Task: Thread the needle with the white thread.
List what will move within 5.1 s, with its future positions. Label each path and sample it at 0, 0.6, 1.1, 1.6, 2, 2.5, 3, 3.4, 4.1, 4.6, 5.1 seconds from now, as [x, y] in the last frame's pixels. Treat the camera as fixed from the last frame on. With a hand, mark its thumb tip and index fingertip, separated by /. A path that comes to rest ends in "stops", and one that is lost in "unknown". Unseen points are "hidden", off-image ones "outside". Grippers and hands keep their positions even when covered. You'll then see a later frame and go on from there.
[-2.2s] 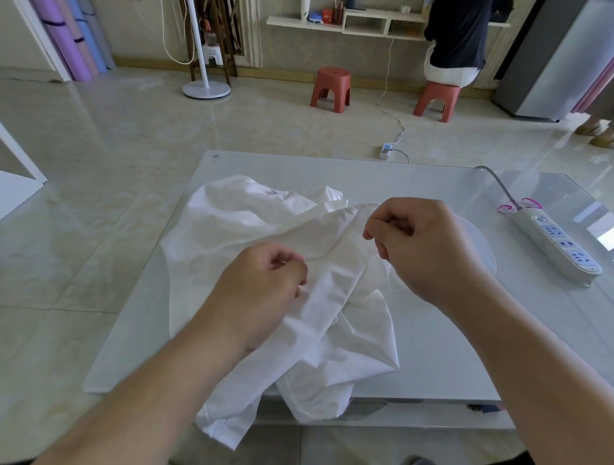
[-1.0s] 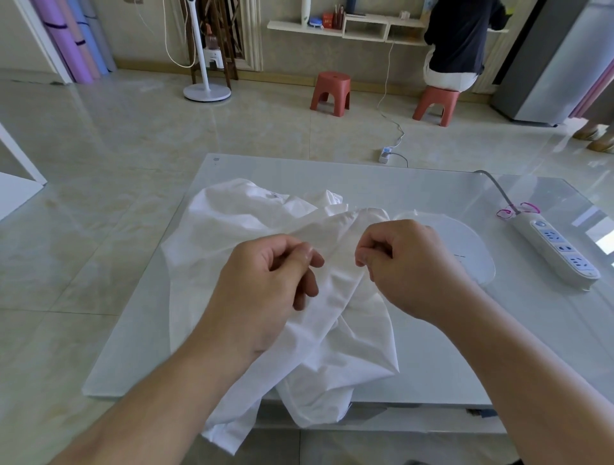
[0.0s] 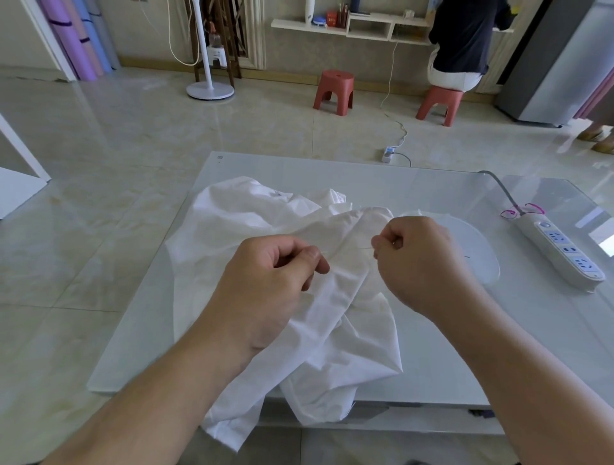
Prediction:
sewing needle: [318, 252] hidden hidden hidden hidden hidden hidden [326, 268] [328, 259] [327, 266] [322, 283]
white thread: [363, 248] [356, 246] [349, 243] hidden hidden hidden hidden [331, 264] [345, 242] [351, 243] [355, 249]
left hand: [312, 251]/[326, 273] [317, 258]/[328, 282] [318, 256]/[330, 282] [317, 258]/[329, 283] [317, 264]/[327, 288] [316, 264]/[327, 288] [319, 272]/[335, 299] [317, 269]/[327, 289] [317, 269]/[327, 284] [315, 279]/[324, 281] [315, 294]/[319, 296]
right hand: [384, 240]/[384, 258] [328, 258]/[327, 271] [357, 236]/[369, 251] [382, 222]/[387, 239] [395, 214]/[397, 232] [401, 220]/[401, 235] [324, 252]/[321, 283] [336, 258]/[349, 274] [356, 234]/[362, 251] [369, 222]/[371, 241] [378, 214]/[378, 233]

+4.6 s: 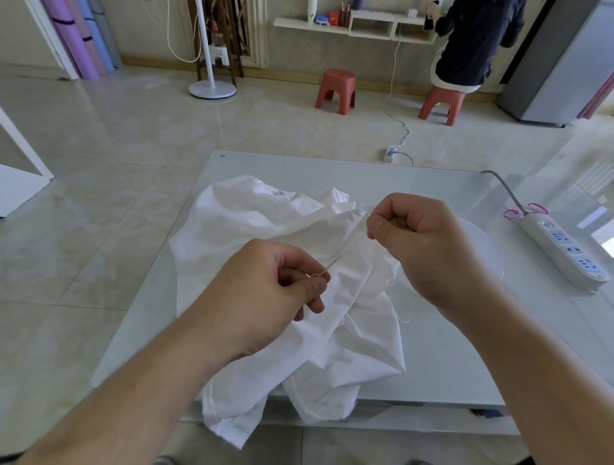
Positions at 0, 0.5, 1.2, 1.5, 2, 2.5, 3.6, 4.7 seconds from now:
sewing needle: [331, 265] [325, 281] [310, 289] [310, 290] [315, 292] [310, 298] [309, 299] [271, 289]
white thread: [355, 242] [359, 247] [357, 241] [358, 243] [364, 245] [364, 246] [364, 248] [399, 226]
left hand: [319, 278]/[328, 279] [318, 293]/[323, 295] [302, 302]/[307, 309] [305, 304]/[308, 308] [308, 315]/[311, 306] [302, 319]/[303, 315] [284, 307]/[289, 318] [236, 296]/[245, 311]
right hand: [373, 221]/[375, 240] [382, 213]/[381, 232] [390, 205]/[390, 225] [397, 202]/[395, 222] [403, 200]/[400, 219] [408, 201]/[400, 212] [400, 206]/[391, 218] [431, 205]/[416, 206]

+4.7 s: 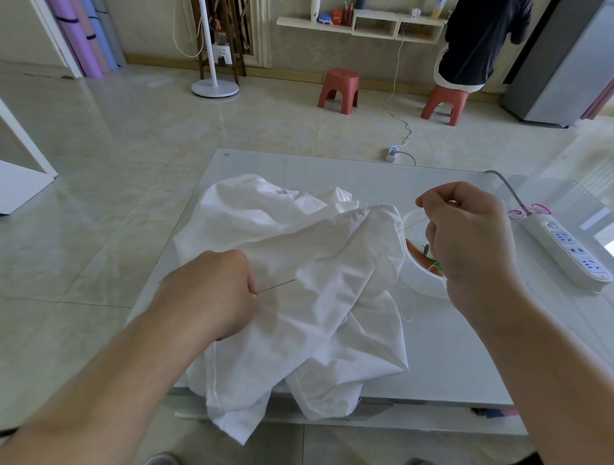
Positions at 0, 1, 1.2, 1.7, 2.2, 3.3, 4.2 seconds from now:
sewing needle: [275, 287] hidden hidden hidden [249, 304] hidden hidden
white thread: [403, 225] [394, 281] [391, 276] [362, 242] [352, 240] [324, 270] hidden
left hand: [240, 293]/[249, 309] [382, 263]/[378, 224] [375, 249]/[371, 232] [332, 247]/[346, 269] [302, 235]/[309, 256] [307, 263]/[308, 281] [322, 274]/[320, 288]
right hand: [435, 204]/[420, 205] [394, 226]/[368, 227] [389, 233]/[362, 232] [383, 234]/[368, 229] [410, 243]/[388, 236] [351, 286]/[313, 245] [329, 279]/[327, 294]

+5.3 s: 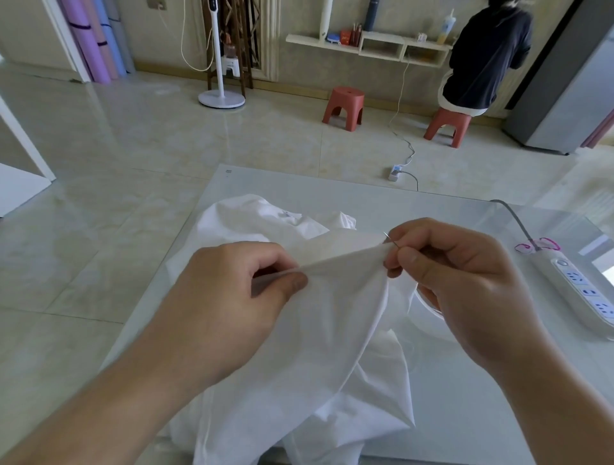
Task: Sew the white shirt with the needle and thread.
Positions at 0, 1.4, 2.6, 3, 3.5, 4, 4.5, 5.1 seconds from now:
white shirt: [302, 321] [288, 328] [289, 330] stops
white thread: hidden [409, 356] [411, 365] stops
left hand: [302, 275]/[299, 292] [274, 281]/[263, 270] [270, 290]/[270, 284] [284, 298]/[279, 312] [263, 270]/[244, 290] [279, 291]/[271, 266] [255, 285]/[253, 254] [240, 276]/[245, 266]

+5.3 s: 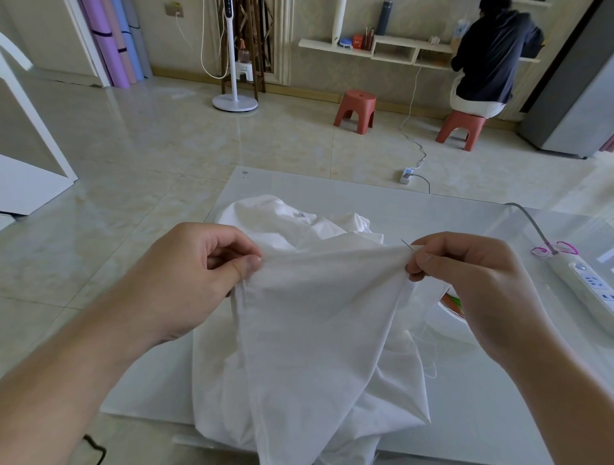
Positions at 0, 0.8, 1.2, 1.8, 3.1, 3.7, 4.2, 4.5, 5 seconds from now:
sewing needle: [409, 246] [406, 249] [404, 249] [407, 249] [396, 244] [380, 256] [372, 265] [368, 270] [368, 272]
left hand: [255, 260]/[263, 264] [272, 289]/[289, 264] [268, 289]/[267, 286] [265, 278]/[264, 271] [238, 235]/[241, 235] [240, 237]/[242, 230] [236, 248]/[243, 238] [230, 259]/[238, 256] [263, 277]/[266, 274]
right hand: [423, 265]/[418, 275] [417, 267]/[416, 279] [418, 268]/[414, 279] [419, 266]/[417, 279] [404, 266]/[397, 269] [392, 279]/[384, 285] [387, 285]/[380, 295] [382, 285]/[374, 294] [382, 287]/[374, 297]

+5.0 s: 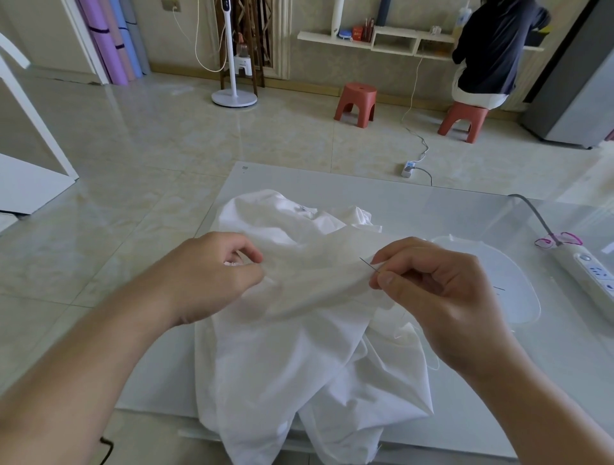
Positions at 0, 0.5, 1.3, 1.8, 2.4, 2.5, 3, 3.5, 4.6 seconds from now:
sewing needle: [369, 265] [370, 265] [370, 265] [372, 263] [374, 257] [374, 256] [369, 259] [363, 263] [357, 273]
white thread: [436, 363] [435, 363] [432, 362] [432, 361] [435, 364] [435, 365] [435, 366] [396, 339] [391, 335]
left hand: [264, 270]/[267, 268] [279, 264]/[257, 287] [294, 281]/[293, 276] [289, 266]/[292, 273] [304, 254]/[302, 266] [313, 248]/[310, 268] [308, 264]/[308, 278] [313, 265]/[317, 271] [319, 275]/[325, 278]
right hand: [383, 279]/[376, 289] [386, 280]/[379, 290] [386, 280]/[377, 291] [390, 280]/[383, 288] [385, 275]/[377, 283] [385, 275]/[377, 283] [386, 277]/[375, 284] [376, 281]/[369, 291] [371, 287]/[360, 299]

